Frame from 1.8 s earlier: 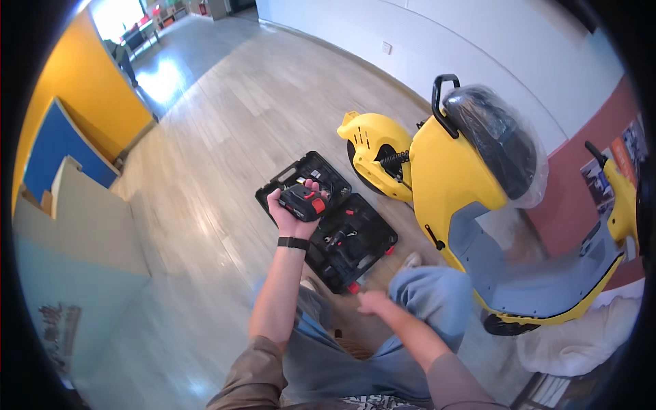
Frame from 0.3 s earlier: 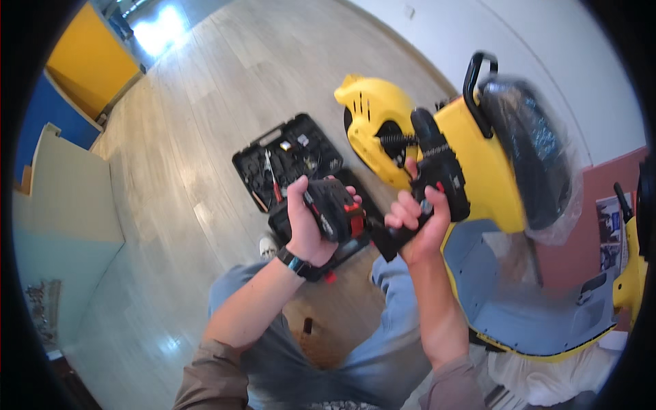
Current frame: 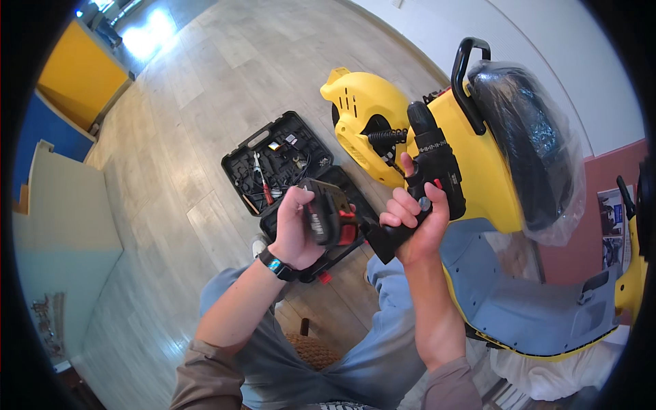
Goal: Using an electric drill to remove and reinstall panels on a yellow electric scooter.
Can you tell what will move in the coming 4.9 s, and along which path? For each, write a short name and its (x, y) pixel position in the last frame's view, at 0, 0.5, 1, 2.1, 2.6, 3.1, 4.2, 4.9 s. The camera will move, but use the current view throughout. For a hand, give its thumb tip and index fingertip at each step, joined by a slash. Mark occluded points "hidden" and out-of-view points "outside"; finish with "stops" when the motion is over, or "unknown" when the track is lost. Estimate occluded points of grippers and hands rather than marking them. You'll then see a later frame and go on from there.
black cordless drill: (430, 179) (436, 176) (438, 172) (415, 192) (415, 180) (419, 183) (400, 203) (422, 230)
black and red drill battery: (330, 213) (331, 228) (333, 219) (328, 233) (335, 241) (341, 246) (374, 278) (390, 286)
left hand: (305, 186)/(339, 184) (293, 184)/(347, 185) (295, 184)/(351, 196) (293, 187)/(326, 199) (302, 200)/(329, 206) (310, 211)/(333, 214) (277, 263)/(271, 256) (276, 216)/(275, 202)
right hand: (434, 184)/(409, 156) (428, 192)/(404, 148) (432, 187)/(412, 147) (398, 211)/(384, 176) (399, 194)/(380, 168) (393, 207)/(380, 183) (403, 221)/(388, 211) (421, 252)/(414, 248)

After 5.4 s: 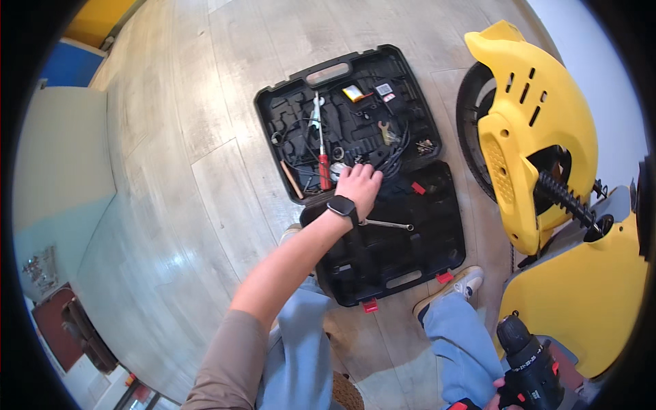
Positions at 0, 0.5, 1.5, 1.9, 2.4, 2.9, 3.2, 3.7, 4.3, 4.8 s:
black cordless drill: (530, 374) (527, 362) (529, 400) outside outside outside outside (518, 380) (519, 340) (516, 332)
black and red drill battery: (463, 406) outside outside outside outside outside outside outside hidden hidden
silver socket bit: hidden hidden (257, 240) outside outside outside outside hidden hidden hidden
left hand: (371, 189)/(375, 178) (360, 179)/(365, 171) (256, 261)/(252, 242) unknown
right hand: (510, 406)/(501, 378) (511, 397)/(498, 370) outside/(485, 403) outside outside outside outside outside/(481, 393) (512, 378)/(487, 362) (511, 372)/(487, 354)

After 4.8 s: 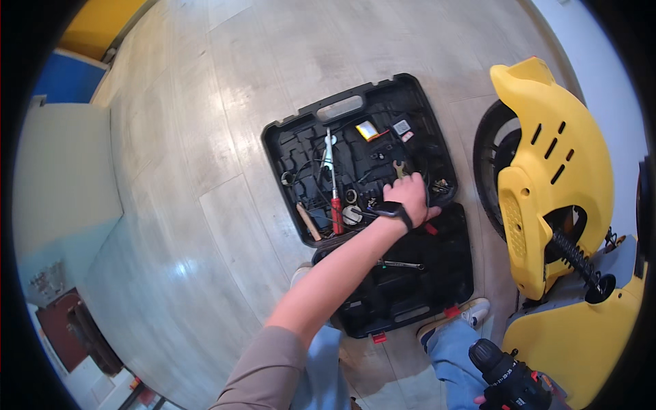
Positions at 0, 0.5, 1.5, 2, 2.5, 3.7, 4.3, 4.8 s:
black cable bundle with circuit board: (420, 174) (418, 154) (355, 124) (330, 126) (318, 127) stops
left hand: (434, 209)/(415, 186) (417, 184)/(419, 169) (354, 146)/(351, 132) (290, 131)/(309, 136) (374, 200)/(391, 193) (405, 187)/(418, 174) (378, 220)/(383, 218) (421, 195)/(436, 190)

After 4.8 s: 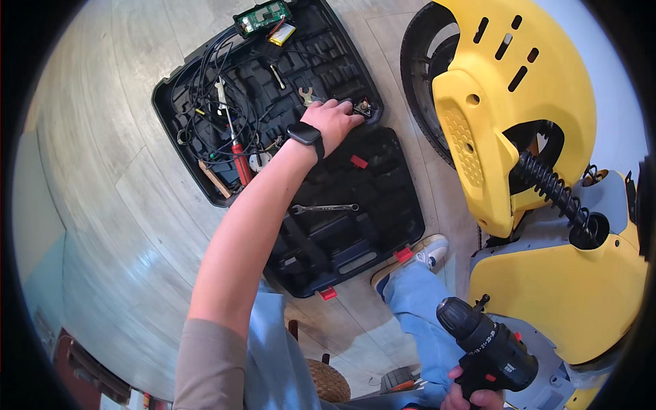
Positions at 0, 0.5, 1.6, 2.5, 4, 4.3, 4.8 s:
black cordless drill: (492, 354) (485, 355) (491, 349) (470, 369) outside outside outside
small screwdriver bit: hidden hidden (346, 111) (355, 245) hidden hidden outside
left hand: (342, 125)/(360, 117) (349, 118)/(353, 117) (356, 125)/(360, 104) (337, 232)/(351, 228) unknown
right hand: (479, 394)/(452, 368) (475, 397)/(447, 376) (480, 393)/(450, 370) outside/(432, 385) outside outside outside

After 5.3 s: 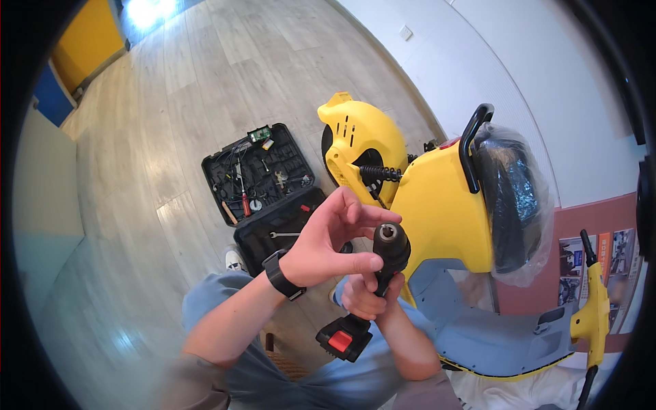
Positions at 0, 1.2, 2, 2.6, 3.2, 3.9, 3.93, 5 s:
black cordless drill: (385, 264) (382, 281) (382, 270) (383, 268) (372, 273) (349, 273) (347, 273) (322, 279)
black and red drill battery: (343, 338) (344, 352) (335, 348) (336, 346) (336, 346) (349, 356) (347, 356) (332, 343)
small screwdriver bit: (388, 232) (385, 255) (388, 243) (389, 240) (377, 246) (381, 239) (376, 240) (336, 253)
left hand: (378, 266)/(379, 204) (386, 308)/(406, 247) (375, 280)/(374, 239) (375, 284)/(371, 221) (381, 282)/(356, 229) (365, 291)/(365, 233) (367, 291)/(365, 234) (357, 256)/(351, 238)
right hand: (401, 283)/(376, 288) (405, 290)/(379, 302) (402, 282)/(370, 303) (397, 293)/(372, 299) (403, 291)/(378, 304) (365, 302)/(321, 296) (363, 303)/(321, 297) (304, 304)/(311, 293)

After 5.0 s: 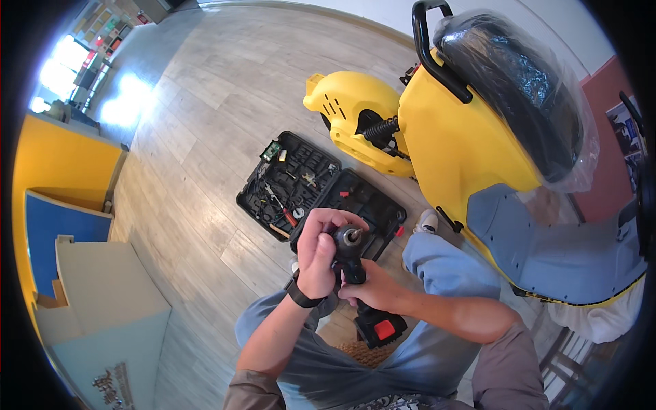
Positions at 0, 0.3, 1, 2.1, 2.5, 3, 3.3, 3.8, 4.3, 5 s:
black cordless drill: (352, 264) (348, 265) (344, 270) (352, 257) (354, 259) (352, 256) (350, 260) (351, 253) (352, 255) (334, 247)
small screwdriver bit: (356, 235) (346, 238) (333, 260) (357, 239) (353, 239) (357, 231) (348, 236) (361, 217) (364, 217) (329, 207)
left hand: (332, 243)/(341, 221) (329, 249)/(343, 224) (301, 246)/(331, 240) (349, 276)/(336, 230) (315, 246)/(331, 227) (348, 253)/(338, 224) (321, 225)/(335, 217) (342, 237)/(343, 216) (340, 236)/(343, 219) (309, 209)/(328, 208)

